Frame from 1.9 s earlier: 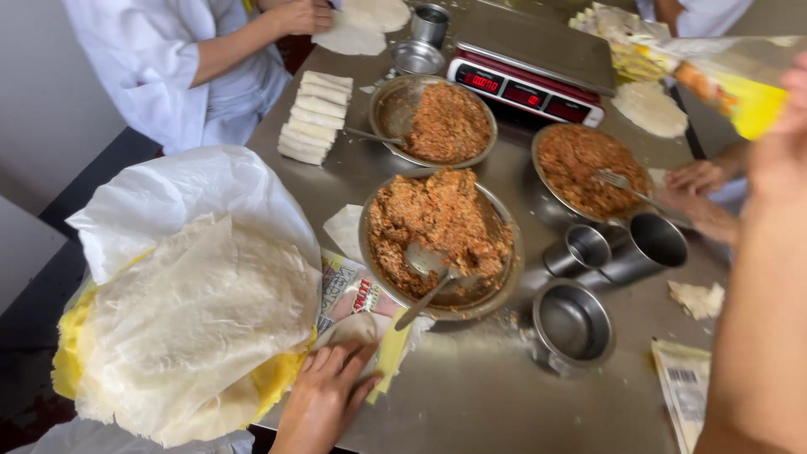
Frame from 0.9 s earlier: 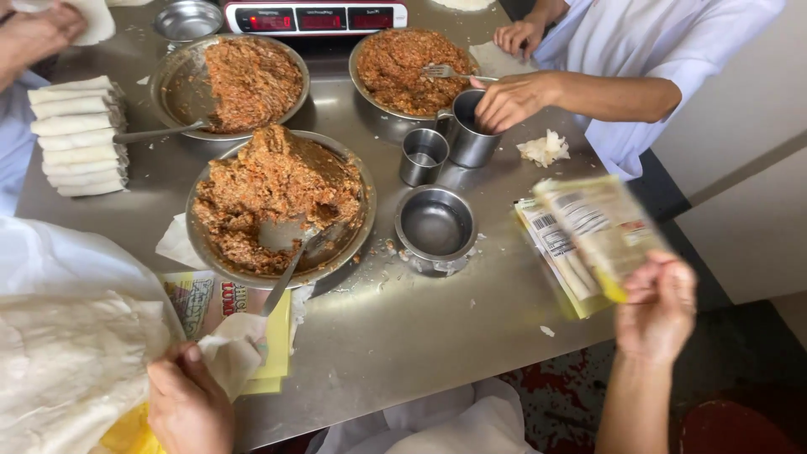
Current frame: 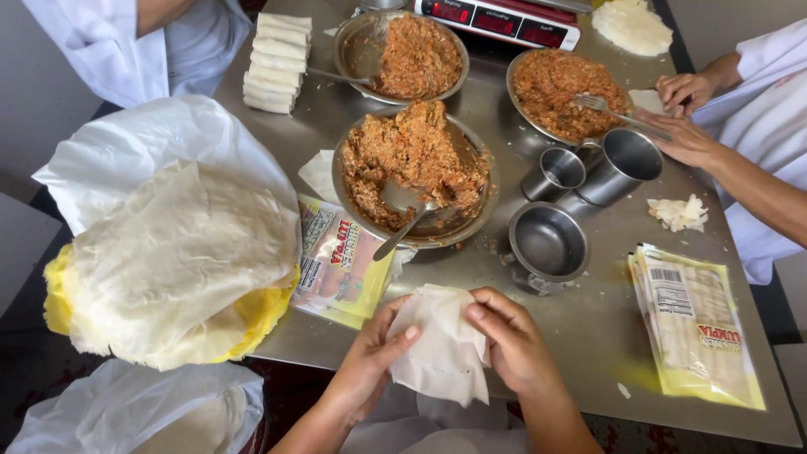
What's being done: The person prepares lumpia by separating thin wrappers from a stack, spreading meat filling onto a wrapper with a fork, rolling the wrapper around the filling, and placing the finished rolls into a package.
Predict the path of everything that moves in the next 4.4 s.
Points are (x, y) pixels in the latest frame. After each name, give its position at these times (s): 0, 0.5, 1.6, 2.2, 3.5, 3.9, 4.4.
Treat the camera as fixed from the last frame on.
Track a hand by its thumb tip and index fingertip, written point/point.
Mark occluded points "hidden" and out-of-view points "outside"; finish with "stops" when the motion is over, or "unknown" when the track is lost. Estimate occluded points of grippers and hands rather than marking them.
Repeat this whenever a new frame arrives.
single thin lumpia wrapper: (440, 343) (456, 313) (455, 344) (463, 343) stops
metal fork: (406, 228) (406, 228) (406, 228) (406, 228) (484, 209) (482, 210) (472, 214)
empty printed lumpia bag: (340, 259) (340, 259) (340, 259) (340, 259) (336, 250) (327, 240) (344, 257)
left hand: (412, 325)/(420, 296) (421, 300)/(424, 274) (418, 372)/(426, 361) (411, 374)/(414, 374) (337, 298)/(333, 298) (324, 270)/(307, 280) (312, 336)/(316, 322)
right hand: (473, 307)/(462, 313) (498, 291)/(487, 282) (441, 315)/(434, 269) (393, 284)/(384, 255) (475, 210)/(470, 211) (474, 212)/(470, 211) (470, 218)/(465, 201)

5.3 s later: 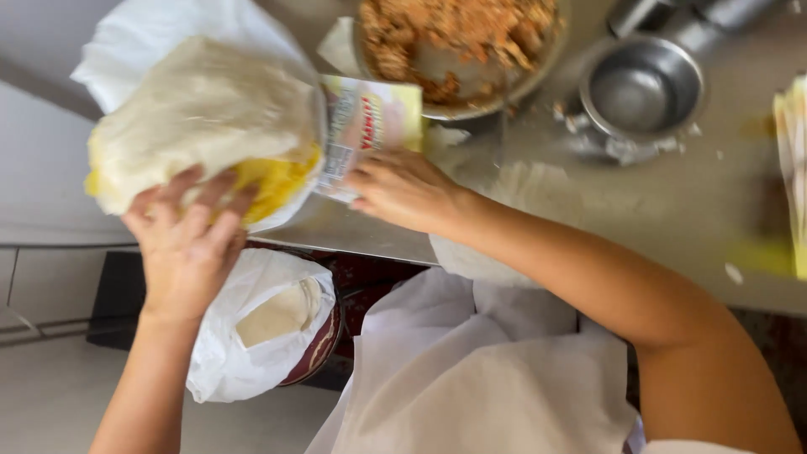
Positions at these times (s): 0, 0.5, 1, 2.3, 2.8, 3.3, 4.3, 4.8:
metal fork: (507, 95) (507, 95) (507, 95) (507, 95) (507, 95) (527, 36) (466, 1) (562, 98)
empty printed lumpia bag: (368, 132) (358, 129) (368, 130) (353, 163) stops
stack of wrappers on yellow and white plastic: (202, 126) (189, 109) (232, 125) (201, 141) (195, 159) stops
left hand: (227, 208)/(251, 187) (192, 189)/(212, 158) (206, 202)/(225, 167) (242, 223)/(256, 207) (268, 277)/(278, 247) (447, 276)/(463, 261) (438, 263)/(446, 259) (442, 264)/(450, 264)
right hand: (357, 200)/(342, 184) (312, 161)/(265, 176) (352, 170)/(340, 170) (351, 146)/(333, 121) (469, 231)/(418, 184) (494, 49)/(490, 47) outside/(440, 12) (584, 74)/(564, 85)

